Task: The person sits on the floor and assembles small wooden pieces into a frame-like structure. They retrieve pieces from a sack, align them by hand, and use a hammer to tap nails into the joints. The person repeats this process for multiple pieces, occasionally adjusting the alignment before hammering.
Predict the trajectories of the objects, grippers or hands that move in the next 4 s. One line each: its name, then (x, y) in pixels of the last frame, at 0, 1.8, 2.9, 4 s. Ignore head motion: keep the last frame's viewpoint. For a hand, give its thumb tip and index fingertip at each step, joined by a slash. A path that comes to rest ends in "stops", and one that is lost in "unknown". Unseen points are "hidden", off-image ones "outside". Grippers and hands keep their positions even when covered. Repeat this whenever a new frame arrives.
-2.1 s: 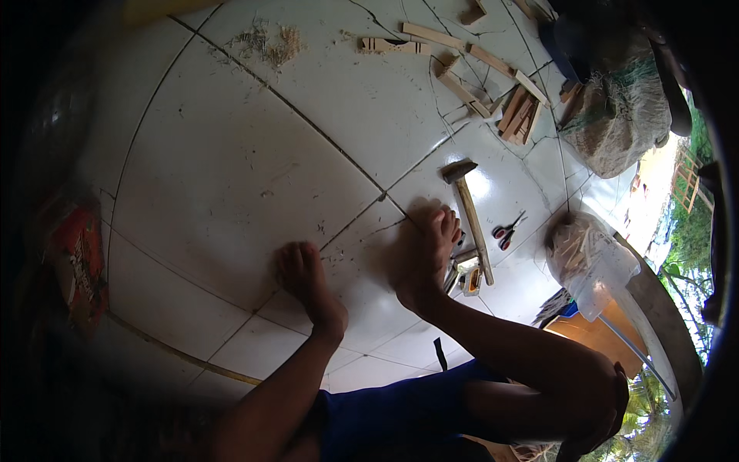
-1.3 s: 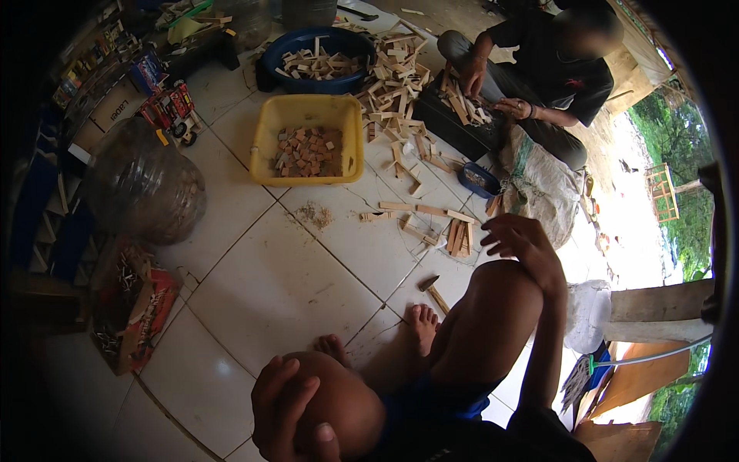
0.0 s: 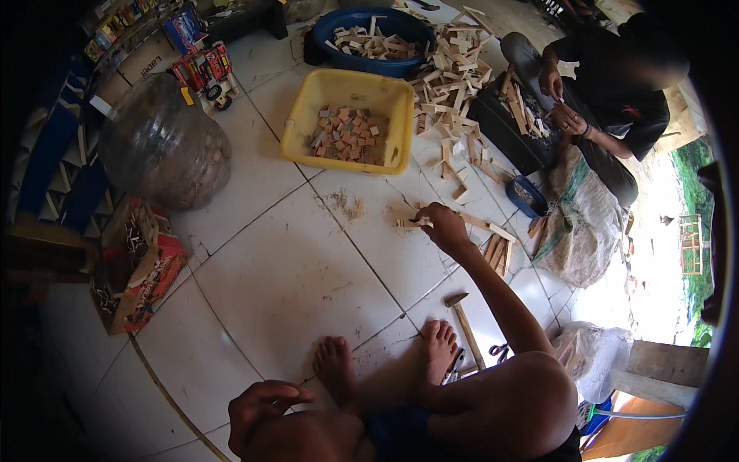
bundle of wooden strips: (498, 254) (496, 252) (497, 253) (369, 302)
left hand: (257, 391)/(272, 387) (258, 374)/(270, 374) (339, 328)/(344, 325) (366, 304)/(365, 282)
right hand: (426, 226)/(421, 217) (495, 247)/(514, 235) (484, 263)/(488, 252) (363, 316)/(371, 281)

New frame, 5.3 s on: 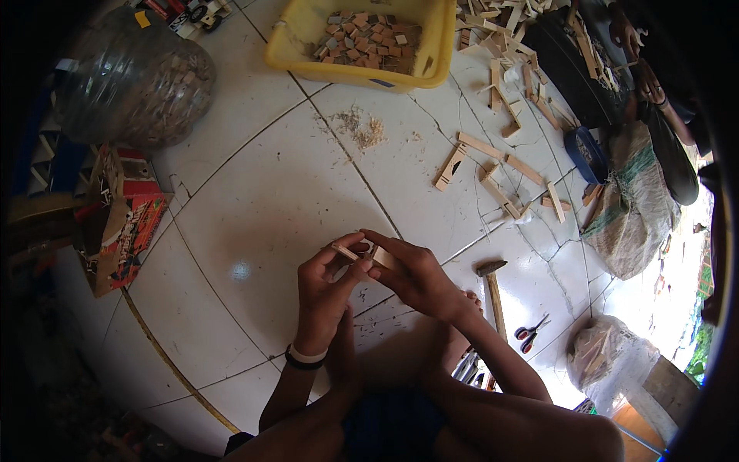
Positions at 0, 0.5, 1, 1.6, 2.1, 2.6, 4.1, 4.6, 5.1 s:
bundle of wooden strips: (364, 253) (365, 244) (360, 246) (360, 246) (340, 284) (320, 289) (314, 292) (317, 289) (323, 290)
brown wooden strip: hidden (368, 262) (368, 262) (368, 262) (368, 262) (368, 262) (368, 262) (457, 250) hidden
plain wooden strip: hidden hidden (413, 282) (413, 282) (413, 282) (413, 282) (498, 159) (509, 173) (509, 173)
left hand: (368, 262)/(364, 236) (298, 240)/(298, 219) (291, 245)/(301, 230) (282, 251)/(294, 236) (315, 263)/(329, 252) (318, 271)/(325, 267) (308, 265)/(313, 263) (311, 266)/(316, 265) (319, 268)/(322, 264)
right hand: (371, 271)/(366, 230) (412, 209)/(378, 211) (414, 209)/(377, 208) (409, 224)/(389, 219) (388, 252)/(392, 216) (384, 273)/(409, 227) (509, 169)/(511, 162) (461, 250)/(454, 233) (430, 168)/(444, 154)

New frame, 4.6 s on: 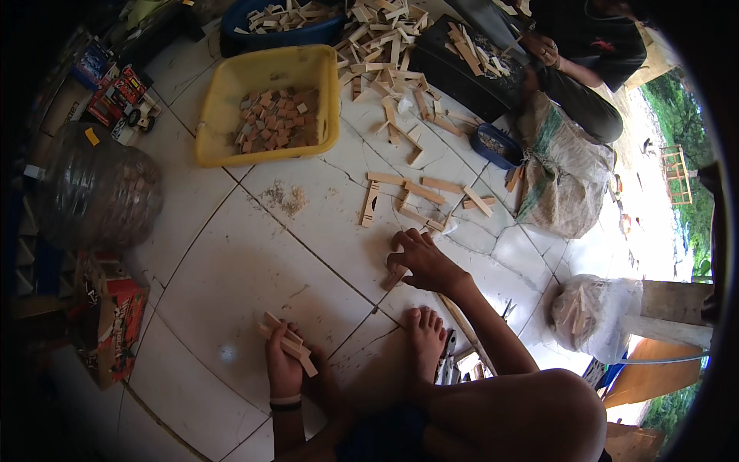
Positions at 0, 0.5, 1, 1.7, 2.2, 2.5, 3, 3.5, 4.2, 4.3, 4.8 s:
woven sack with green stripe: (563, 171) (563, 171) (563, 171) (563, 171) (561, 172) (555, 179) (547, 178) (547, 184) (551, 203) (547, 201) (549, 240)
bundle of wooden strips: (290, 343) (295, 342) (294, 342) (294, 342) (313, 267) stops
wooden strip with black markings: (369, 204) (368, 195) (381, 172) (405, 178) stops
left hand: (280, 325)/(284, 324) (287, 324)/(289, 321) (285, 326)/(287, 318) (286, 320)/(286, 318) (299, 304)/(277, 281) (276, 343)/(260, 326) (297, 336)/(299, 329) (272, 352)/(276, 347) (302, 324)/(308, 322) (305, 323)/(310, 321) (328, 294)/(334, 291)
right hand: (404, 274)/(392, 262) (355, 213)/(364, 197) (400, 185)/(397, 166) (436, 196)/(441, 170) (553, 143)/(570, 117) (553, 205)/(550, 186) (559, 189)/(557, 180) (551, 216)/(553, 219) (585, 244)/(611, 234) (591, 248)/(603, 243) (596, 312)/(619, 292)

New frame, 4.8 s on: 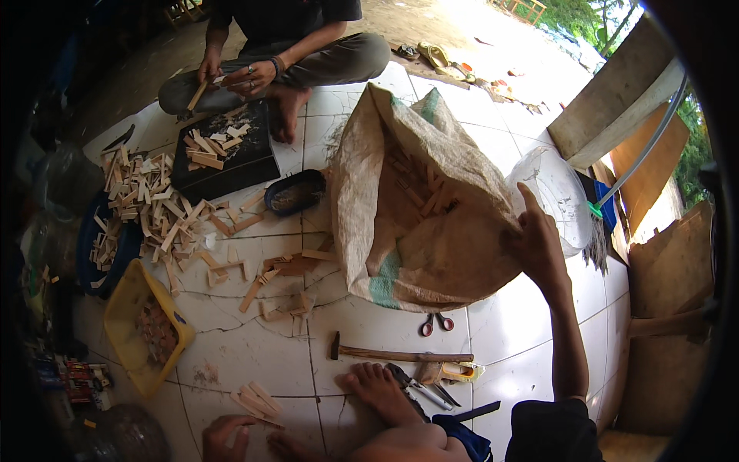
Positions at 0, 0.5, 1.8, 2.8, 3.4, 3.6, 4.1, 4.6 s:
woven sack with green stripe: (421, 202) (426, 220) (441, 211) (417, 243) (423, 234) (421, 228) (412, 231) (423, 231)
left hand: (251, 431)/(255, 425) (460, 279)/(433, 222) (415, 276)/(431, 248) (453, 322)/(430, 322) (448, 335)/(438, 321) (438, 327)/(430, 315) (429, 326)/(428, 326) (431, 330)/(427, 319)
right hand: (508, 236)/(520, 188) (518, 239)/(523, 185) (498, 215)/(505, 197) (442, 308)/(451, 291) (443, 220)/(447, 187) (445, 180)/(459, 148) (414, 212)/(429, 183) (439, 202)/(434, 180)

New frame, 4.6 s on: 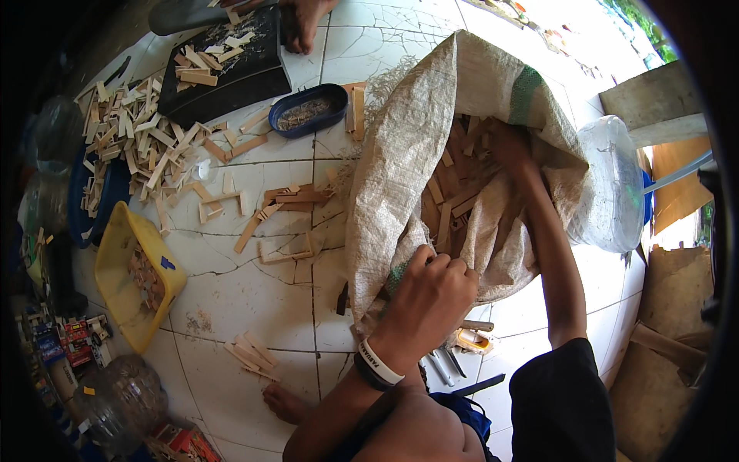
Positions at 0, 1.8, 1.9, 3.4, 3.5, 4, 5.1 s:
woven sack with green stripe: (462, 173) (462, 163) (462, 163) (472, 162) (471, 164) (462, 168) (461, 195)
left hand: (458, 300)/(456, 289) (446, 283)/(447, 268) (447, 279)/(447, 270) (448, 290)/(457, 255) (447, 288)/(454, 253) (425, 287)/(429, 260) (447, 304)/(471, 286)
right hand: (481, 142)/(478, 116) (479, 111)/(484, 99) (479, 110)/(483, 97) (502, 122)/(499, 116) (502, 124)/(499, 117) (489, 114)/(480, 105) (490, 267)/(472, 253)

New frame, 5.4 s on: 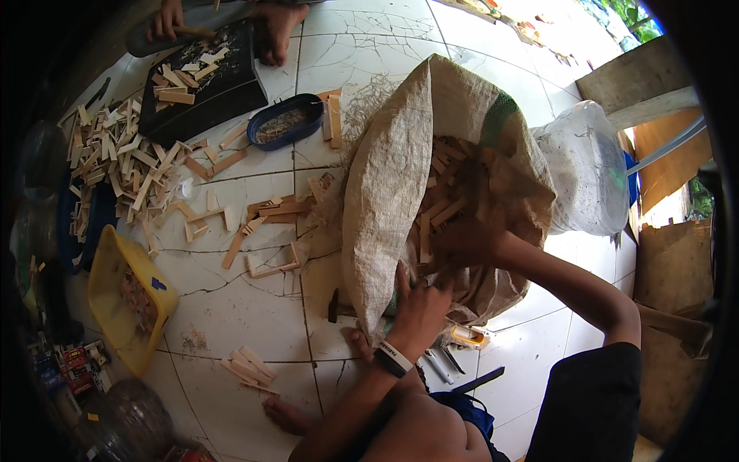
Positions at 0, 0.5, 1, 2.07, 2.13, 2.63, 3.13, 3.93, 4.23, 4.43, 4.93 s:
woven sack with green stripe: (445, 194) (441, 194) (438, 197) (457, 186) (458, 180) (433, 124) (440, 148) stops
metal pliers: (434, 365) (434, 365) (434, 365) (434, 365) (434, 365) (434, 365) (434, 365) (428, 332) (366, 268) (338, 150) (280, 25)
left hand: (433, 309)/(447, 274) (421, 305)/(430, 289) (420, 297)/(430, 285) (408, 317)/(429, 282) (391, 338)/(414, 306) (242, 436)/(244, 420) (321, 427)/(322, 410) (324, 407)/(319, 391) (328, 404)/(320, 387) (317, 405)/(309, 392) (302, 407)/(292, 392)
right hand: (444, 262)/(430, 251) (430, 266)/(418, 261) (446, 183)/(437, 165) (470, 125)/(461, 103) (472, 123)/(462, 100) (457, 146)/(441, 131) (435, 381)/(434, 346) (442, 336)/(443, 326) (427, 258)/(413, 250) (411, 164)/(404, 167) (373, 56)/(365, 36)

